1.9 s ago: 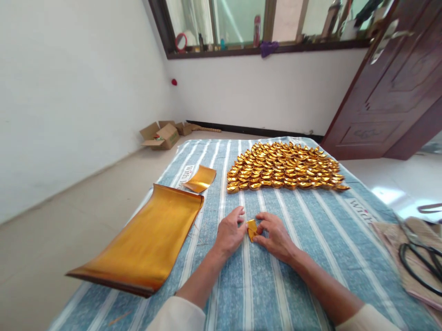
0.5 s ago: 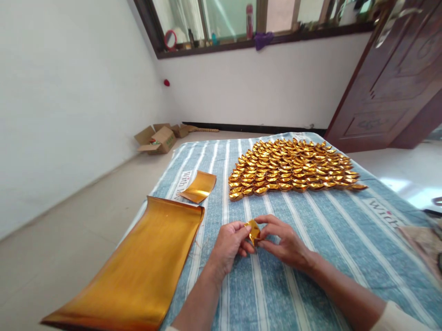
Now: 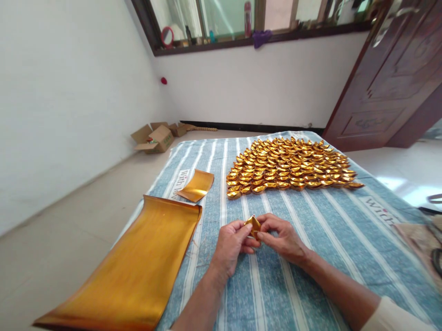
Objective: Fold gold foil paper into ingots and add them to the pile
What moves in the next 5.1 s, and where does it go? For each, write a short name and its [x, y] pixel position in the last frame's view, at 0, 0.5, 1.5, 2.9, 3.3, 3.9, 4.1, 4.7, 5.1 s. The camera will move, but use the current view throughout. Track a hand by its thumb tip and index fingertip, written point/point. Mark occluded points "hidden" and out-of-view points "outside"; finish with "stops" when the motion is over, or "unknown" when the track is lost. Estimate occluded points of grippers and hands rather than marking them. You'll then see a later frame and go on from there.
right hand: [258, 234]/[261, 240] [262, 230]/[268, 238] [263, 230]/[270, 238] [260, 234]/[266, 243] [260, 233]/[264, 237] [259, 232]/[265, 233] [260, 230]/[266, 231] [261, 232]/[264, 235] [259, 235]/[261, 238]

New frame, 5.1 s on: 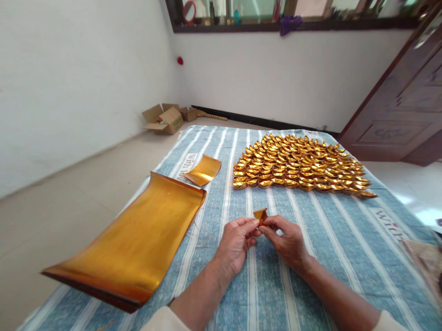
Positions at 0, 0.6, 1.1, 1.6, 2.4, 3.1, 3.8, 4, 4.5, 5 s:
right hand: [261, 226]/[262, 230] [261, 227]/[262, 232] [263, 230]/[259, 218] [265, 229]/[260, 214] [267, 228]/[262, 214] [268, 228]/[262, 222] [267, 230]/[259, 224] [267, 230]/[259, 225] [267, 230]/[258, 223] [266, 230]/[261, 226]

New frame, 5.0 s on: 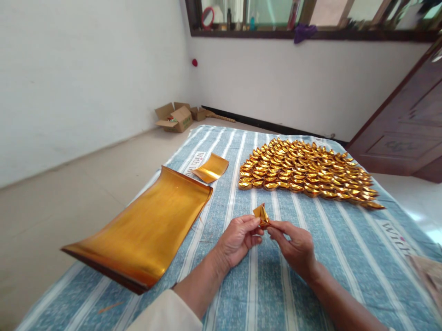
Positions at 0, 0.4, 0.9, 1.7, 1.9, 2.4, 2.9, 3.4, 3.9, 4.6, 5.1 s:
left hand: [263, 221]/[262, 224] [260, 218]/[263, 218] [254, 213]/[260, 216] [263, 226]/[263, 220] [264, 225]/[265, 220] [263, 222]/[264, 222] [264, 222]/[266, 219] [263, 220]/[266, 216] [262, 220]/[266, 214] [262, 221]/[264, 218] [261, 219]/[264, 214]
right hand: [270, 229]/[265, 225] [271, 228]/[267, 225] [272, 227]/[266, 223] [270, 230]/[265, 217] [270, 230]/[263, 215] [269, 230]/[262, 217] [270, 232]/[262, 221] [270, 231]/[261, 220] [270, 229]/[262, 220] [270, 230]/[264, 213] [269, 230]/[263, 219]

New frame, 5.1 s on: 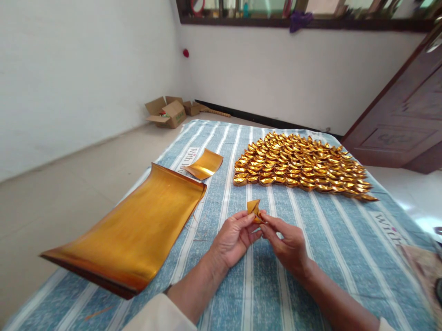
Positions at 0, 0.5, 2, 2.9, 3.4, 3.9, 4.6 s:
folded gold foil ingot: [254, 211] [257, 212] [255, 218] [258, 226] stops
left hand: [256, 216]/[259, 211] [258, 218]/[262, 211] [250, 212]/[248, 207] [256, 226]/[257, 226] stops
right hand: [264, 227]/[258, 216] [267, 227]/[258, 224] [271, 225]/[259, 226] [264, 225]/[263, 234] [264, 225]/[265, 235] [265, 226]/[263, 235] [265, 227]/[262, 234]

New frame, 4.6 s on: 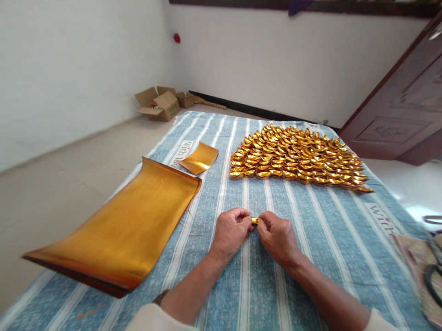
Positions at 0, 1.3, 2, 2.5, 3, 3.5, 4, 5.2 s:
folded gold foil ingot: [253, 221] [254, 220] [253, 220] [253, 220] [253, 220] [253, 220] [257, 220] [253, 211]
left hand: [250, 219]/[253, 218] [248, 218]/[252, 207] [245, 218]/[248, 226] [245, 219]/[249, 229] [245, 219]/[248, 227] [246, 214]/[247, 231] [247, 216]/[247, 231] [247, 213]/[245, 214]
right hand: [262, 220]/[258, 228] [261, 220]/[260, 229] [261, 220]/[260, 229] [260, 221]/[260, 230] [260, 221]/[259, 230] [260, 221]/[256, 223] [263, 210]/[267, 230] [264, 205]/[260, 212]

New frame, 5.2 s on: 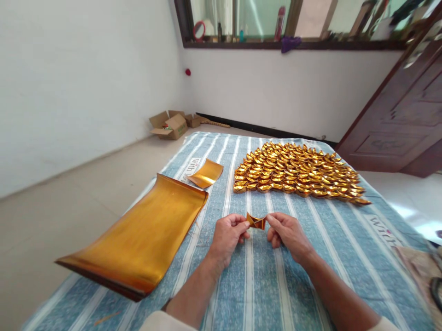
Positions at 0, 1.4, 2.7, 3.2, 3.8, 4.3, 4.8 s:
folded gold foil ingot: [256, 222] [264, 208] [248, 206] [240, 198] [237, 194] stops
left hand: [250, 223]/[249, 224] [248, 223]/[249, 225] [240, 218]/[240, 216] stops
right hand: [266, 215]/[263, 223] [270, 207]/[270, 208] [253, 207]/[252, 202] [245, 197]/[245, 196] [242, 194]/[242, 192] [242, 195]/[244, 195] [240, 196]/[241, 190]

